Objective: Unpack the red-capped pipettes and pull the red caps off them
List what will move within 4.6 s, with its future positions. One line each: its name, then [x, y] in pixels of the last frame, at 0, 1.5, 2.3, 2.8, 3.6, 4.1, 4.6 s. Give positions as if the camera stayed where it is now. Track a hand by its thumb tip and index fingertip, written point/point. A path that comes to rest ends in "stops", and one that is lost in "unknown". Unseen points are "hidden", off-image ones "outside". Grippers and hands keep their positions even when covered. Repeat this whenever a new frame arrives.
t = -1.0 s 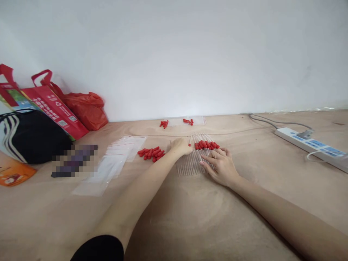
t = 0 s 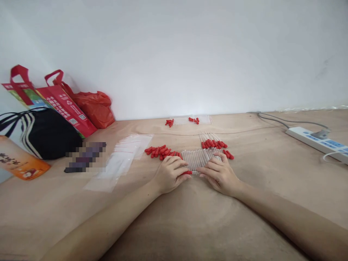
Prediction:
red rubber cap: [188, 173] [144, 147] hidden hidden hidden hidden hidden
clear glass pipette: [196, 173] [203, 162] hidden hidden hidden hidden hidden
red rubber cap: hidden hidden [218, 145] [217, 143] [200, 177] [199, 179] [224, 151]
clear glass pipette: hidden hidden [214, 137] [211, 138] [191, 176] [190, 177] [177, 157]
left hand: [191, 177]/[189, 171] [150, 144]/[150, 147] [174, 160]/[175, 155] [191, 175]/[187, 151] [189, 175]/[188, 175] [188, 175]/[187, 177] [174, 161]/[179, 158]
right hand: [202, 174]/[198, 173] [202, 164]/[201, 157] [211, 144]/[214, 144] [213, 140]/[214, 142] [201, 180]/[197, 176] [204, 179]/[202, 181] [224, 156]/[222, 155]

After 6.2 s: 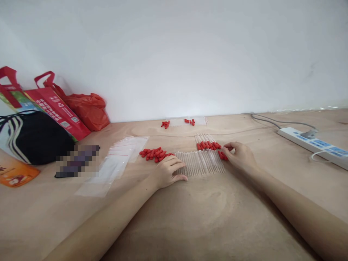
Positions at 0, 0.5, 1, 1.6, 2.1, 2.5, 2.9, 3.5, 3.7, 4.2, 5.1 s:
red rubber cap: [217, 146] [210, 146] [203, 162] [197, 176] [213, 153] [229, 149] [227, 153] hidden hidden hidden hidden
clear glass pipette: [212, 138] [208, 139] [189, 160] [189, 175] [174, 156] [179, 160] [178, 164] hidden hidden hidden hidden
red rubber cap: hidden hidden hidden hidden hidden hidden hidden [217, 145] [214, 146] [213, 145] [196, 173]
clear glass pipette: hidden hidden hidden hidden hidden hidden hidden [211, 138] [210, 139] [205, 140] [188, 173]
left hand: [188, 180]/[186, 167] [185, 175]/[183, 162] [182, 167]/[185, 155] [187, 173]/[185, 175] [172, 163]/[180, 155] [180, 161]/[184, 158] [188, 174]/[186, 163] [187, 178]/[187, 164] [185, 175]/[185, 164] [180, 171]/[179, 161] [187, 172]/[184, 173]
right hand: [223, 148]/[223, 150] [204, 147]/[204, 146] [208, 165]/[202, 161] [200, 177]/[196, 176] [217, 156]/[213, 153] [230, 149]/[232, 152] [224, 151]/[228, 154] [217, 148]/[219, 149] [207, 146]/[210, 147] [209, 143]/[209, 145] [197, 174]/[195, 172]

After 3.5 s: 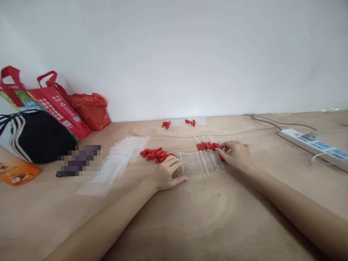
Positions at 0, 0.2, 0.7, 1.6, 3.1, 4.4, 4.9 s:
red rubber cap: [217, 146] [214, 147] [213, 146] [196, 173] [229, 154] hidden hidden
clear glass pipette: [212, 138] [211, 140] [206, 141] [188, 173] [178, 162] [175, 166] hidden
red rubber cap: hidden hidden hidden hidden [218, 146] [215, 145] [195, 169]
clear glass pipette: hidden hidden hidden hidden [212, 139] [209, 140] [185, 170]
left hand: [187, 178]/[187, 164] [185, 176]/[186, 164] [180, 172]/[180, 162] [187, 173]/[184, 173] [182, 168]/[181, 164] [171, 159]/[174, 156] [186, 170]/[187, 169]
right hand: [217, 149]/[219, 150] [207, 147]/[211, 148] [209, 144]/[210, 145] [197, 175]/[195, 173] [221, 152]/[225, 156] [210, 143]/[213, 146] [200, 170]/[197, 168]

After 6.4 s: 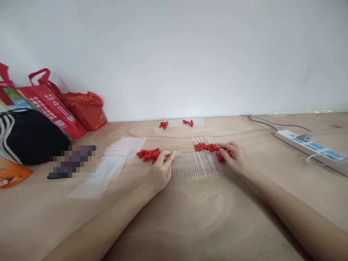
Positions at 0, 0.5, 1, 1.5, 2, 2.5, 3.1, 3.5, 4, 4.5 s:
red rubber cap: [222, 148] [226, 153] [227, 156] hidden hidden hidden hidden hidden hidden hidden
clear glass pipette: [173, 156] [176, 162] [175, 165] hidden hidden hidden hidden hidden hidden hidden
red rubber cap: hidden hidden [216, 147] [215, 147] [209, 152] [195, 172] [209, 154] [228, 147] [228, 151] [227, 155]
clear glass pipette: hidden hidden [210, 141] [210, 141] [194, 151] [186, 172] [175, 156] [178, 155] [187, 162] [188, 165]
left hand: [170, 162]/[178, 152] [178, 165]/[185, 157] [185, 177]/[185, 164] [174, 167]/[183, 165] [177, 166]/[181, 155] [185, 172]/[184, 172] [173, 163]/[178, 156] [176, 160]/[181, 157] [191, 166]/[189, 168] [202, 187]/[196, 168]
right hand: [222, 151]/[216, 146] [226, 152]/[228, 153] [226, 150]/[228, 156] [211, 144]/[216, 147] [207, 154]/[207, 154] [196, 173]/[192, 171] [211, 157]/[206, 155] [228, 148]/[229, 147] [226, 147]/[228, 155] [225, 148]/[228, 155]

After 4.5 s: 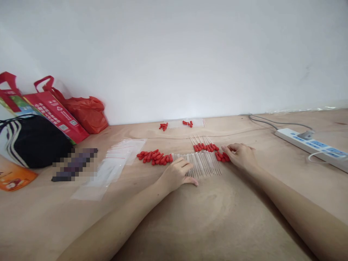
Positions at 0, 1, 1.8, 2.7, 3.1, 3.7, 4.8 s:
red rubber cap: [215, 147] [216, 143] [194, 174] [213, 157] [228, 146] [228, 152] hidden
clear glass pipette: [209, 140] [211, 139] [185, 174] [171, 163] [177, 156] [184, 161] hidden
left hand: [200, 187]/[194, 169] [178, 172]/[177, 168] [183, 173]/[182, 173] [169, 165]/[172, 165] [174, 161]/[178, 158] [185, 164]/[188, 167] [173, 166]/[176, 166]
right hand: [224, 148]/[227, 155] [215, 138]/[220, 145] [194, 176]/[193, 174] [212, 160]/[211, 161] [230, 148]/[228, 145] [227, 149]/[230, 152] [214, 143]/[218, 148]

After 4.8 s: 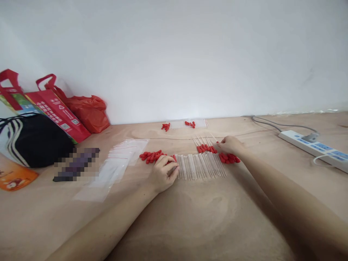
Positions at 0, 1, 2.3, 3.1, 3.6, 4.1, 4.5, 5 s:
red rubber cap: [219, 145] [199, 177] [223, 148] [231, 155] hidden hidden hidden hidden
clear glass pipette: [214, 140] [191, 178] [180, 158] [187, 166] [185, 167] hidden hidden hidden
red-capped glass pipette: hidden hidden [212, 146] [212, 146] [212, 146] [212, 147] [209, 139] [195, 176]
left hand: [178, 167]/[180, 167] [190, 176]/[187, 177] [178, 165]/[187, 157] [192, 172]/[193, 166] [194, 180]/[192, 167] [192, 184]/[189, 166] [181, 166]/[180, 151] [188, 176]/[188, 176]
right hand: [218, 144]/[221, 149] [204, 178]/[201, 179] [226, 151]/[222, 148] [227, 152]/[229, 154] [225, 147]/[225, 150] [211, 149]/[217, 153] [214, 143]/[215, 145] [202, 176]/[199, 173]

